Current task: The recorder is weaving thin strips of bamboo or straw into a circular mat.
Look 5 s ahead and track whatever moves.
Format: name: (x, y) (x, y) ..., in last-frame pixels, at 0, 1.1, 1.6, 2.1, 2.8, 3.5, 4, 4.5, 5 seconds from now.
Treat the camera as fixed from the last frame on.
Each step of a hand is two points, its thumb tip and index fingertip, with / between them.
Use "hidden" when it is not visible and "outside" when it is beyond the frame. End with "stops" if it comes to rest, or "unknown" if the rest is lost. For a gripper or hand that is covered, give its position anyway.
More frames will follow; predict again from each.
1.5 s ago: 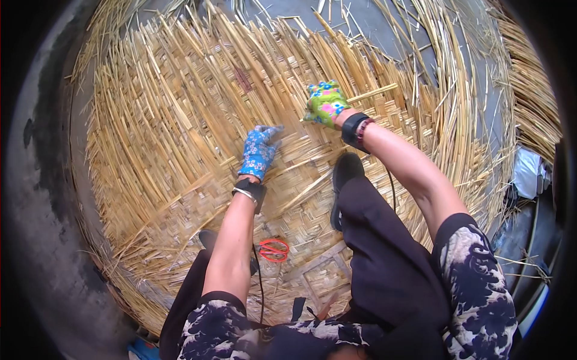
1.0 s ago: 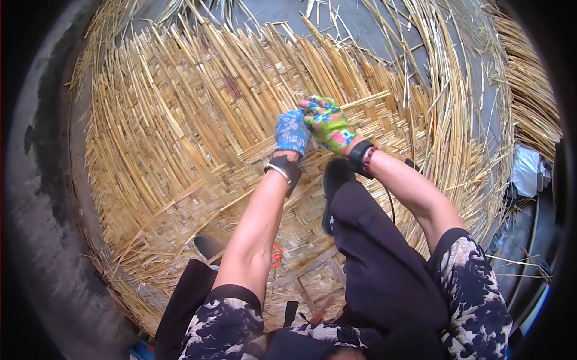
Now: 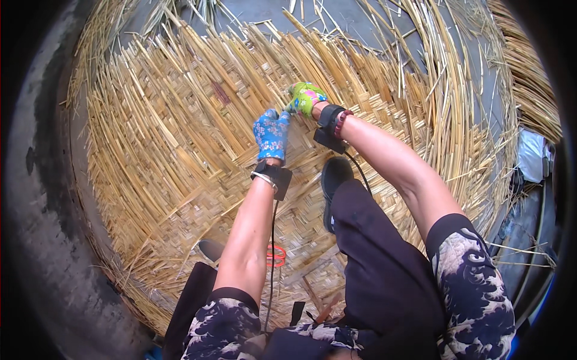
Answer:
flat straw strip: (290, 115) (352, 94) (348, 102) (321, 113) (319, 106) (351, 95) (354, 92) (352, 85) (347, 85)
left hand: (286, 114)/(278, 121) (296, 147)/(287, 121) (335, 108)/(329, 101) (334, 96)/(324, 103) (332, 95)/(321, 97) (362, 95)/(362, 83) (369, 90)/(360, 90) (364, 81)/(353, 77) (359, 81)/(351, 73)
right hand: (293, 110)/(294, 99) (313, 107)/(314, 103) (340, 116)/(336, 105) (349, 80)/(341, 74) (344, 80)/(335, 76) (369, 89)/(369, 84) (370, 85)/(371, 61) (361, 82)/(368, 67) (360, 81)/(361, 73)

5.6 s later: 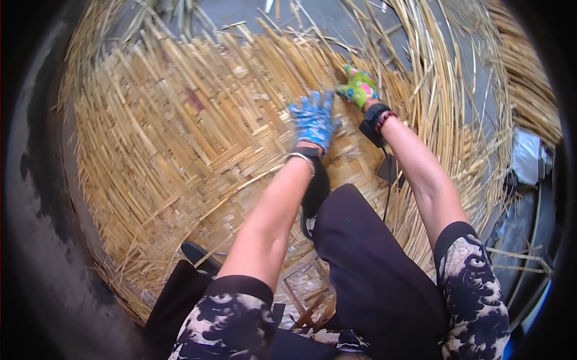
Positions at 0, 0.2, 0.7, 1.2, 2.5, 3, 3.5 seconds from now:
short pale straw strip: hidden hidden (250, 215) (247, 224) (260, 203) (263, 196) (255, 209)
long thin straw strip: (243, 184) (243, 184) (243, 184) (243, 184) (243, 184) (255, 173) (232, 185)
left hand: (341, 123)/(329, 94) (343, 145)/(337, 122) (235, 202)/(233, 202) (236, 235)/(234, 230) (247, 213)/(251, 205) (254, 193)/(251, 186) (250, 231)/(247, 216)
right hand: (338, 91)/(343, 72) (342, 88)/(355, 60) (297, 174)/(289, 165) (288, 184)/(278, 181) (287, 192)/(282, 190) (277, 184)/(260, 177) (268, 183)/(260, 174)

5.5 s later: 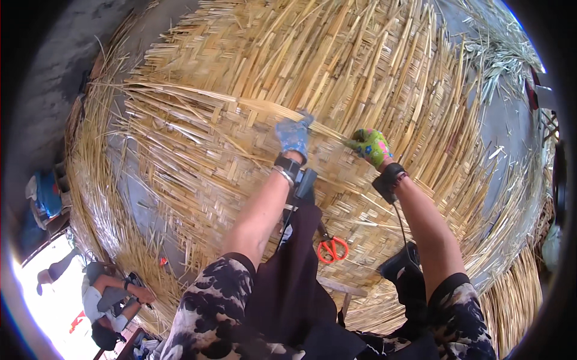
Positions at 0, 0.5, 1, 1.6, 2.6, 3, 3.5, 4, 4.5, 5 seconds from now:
pale straw strip: (275, 109) (291, 110) (414, 100) hidden hidden hidden hidden hidden hidden hidden
wide tapered straw strip: hidden hidden hidden hidden (381, 104) (372, 97) (291, 108) (277, 96) (272, 113) (271, 112)
bunch of straw strips: hidden hidden hidden (404, 120) (399, 115) (403, 100) (398, 113) (382, 112) (374, 121) (351, 116)
left hand: (306, 122)/(301, 121) (267, 35)/(272, 34) (334, 115)/(329, 103) (333, 121)/(331, 103) (367, 112)/(362, 105) (371, 94)/(375, 112) (200, 81)/(218, 72) (323, 112)/(319, 112) (316, 125)/(315, 121) (291, 117)/(300, 127)
right hand: (348, 144)/(354, 144) (362, 153)/(364, 153) (377, 145)/(377, 141) (374, 144)/(374, 137) (386, 140)/(382, 133) (382, 138)/(378, 127) (376, 149)/(375, 129) (352, 139)/(375, 126) (357, 139)/(378, 127) (319, 166)/(301, 168)

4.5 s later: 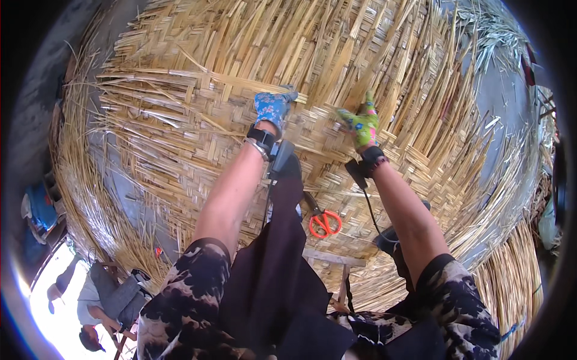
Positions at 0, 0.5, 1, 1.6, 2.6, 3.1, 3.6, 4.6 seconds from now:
wide tapered straw strip: (248, 85) (245, 84) (243, 83) (237, 88) hidden hidden hidden hidden
bunch of straw strips: (361, 85) (334, 80) hidden hidden hidden hidden hidden hidden
long flat straw strip: hidden hidden hidden hidden (370, 45) (320, 32) (293, 13) (253, 16)
left hand: (296, 92)/(295, 89) (268, 87)/(278, 96) (268, 81)/(276, 91) (195, 44)/(191, 45) (266, 61)/(264, 57) (300, 79)/(292, 69) (263, 49)/(265, 31) (225, 50)/(221, 62)
right hand: (342, 105)/(365, 92) (302, 137)/(283, 140) (298, 145)/(276, 145) (296, 116)/(294, 109) (323, 93)/(314, 89) (332, 92)/(321, 86) (290, 88)/(291, 86) (310, 74)/(304, 75)

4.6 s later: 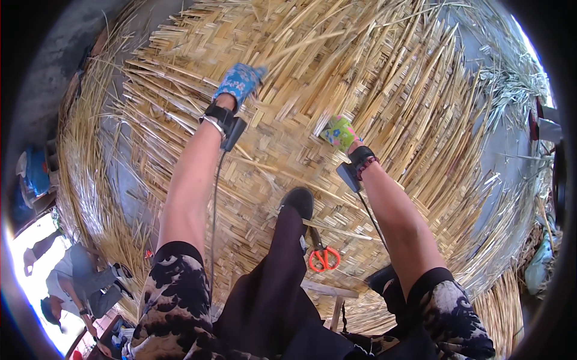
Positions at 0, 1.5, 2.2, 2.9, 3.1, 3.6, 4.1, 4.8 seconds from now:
bent straw strip: hidden (288, 42) (267, 29) (243, 29) (243, 29) hidden hidden hidden
narrow straw strip: hidden hidden hidden (200, 56) (204, 60) (226, 33) (222, 42) (185, 49)
left hand: (264, 74)/(257, 85) (276, 82)/(265, 80) (239, 52)/(244, 46) (210, 59)/(219, 57) (222, 59)/(228, 55) (234, 67)/(236, 56) (230, 51)/(233, 53) (214, 53)/(204, 52)
right hand: (336, 115)/(330, 114) (293, 97)/(288, 97) (271, 99)/(270, 92) (241, 95)/(241, 77) (235, 88)/(238, 82) (249, 85)/(247, 75) (246, 101)/(240, 83) (302, 139)/(296, 117)

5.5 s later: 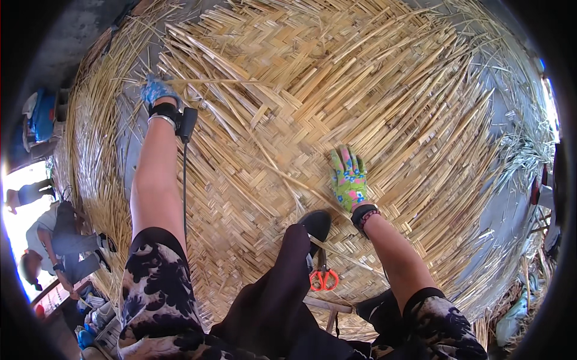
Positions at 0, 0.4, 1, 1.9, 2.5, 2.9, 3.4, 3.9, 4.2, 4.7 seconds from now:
short pale straw strip: (347, 258) (347, 258) (347, 258) (347, 258) (347, 258) (347, 258) (347, 258) (347, 258) (364, 248) hidden
narrow straw strip: (203, 81) (133, 43) hidden hidden hidden hidden hidden hidden hidden hidden
left hand: (167, 77)/(167, 77) (255, 105)/(256, 96) (294, 129)/(263, 107) (294, 102)/(289, 68) (345, 119)/(337, 109) (341, 115)/(334, 105) (329, 109)/(325, 102) (316, 140)/(318, 130) (290, 196)/(290, 185) outside
right hand: (335, 171)/(335, 151) (334, 172)/(335, 151) (344, 184)/(345, 161) (334, 173)/(345, 146) (372, 231)/(374, 219) (373, 233)/(373, 224) (375, 239)/(376, 230) (424, 249)/(423, 241) (466, 310)/(468, 305) (345, 342)/(344, 341)

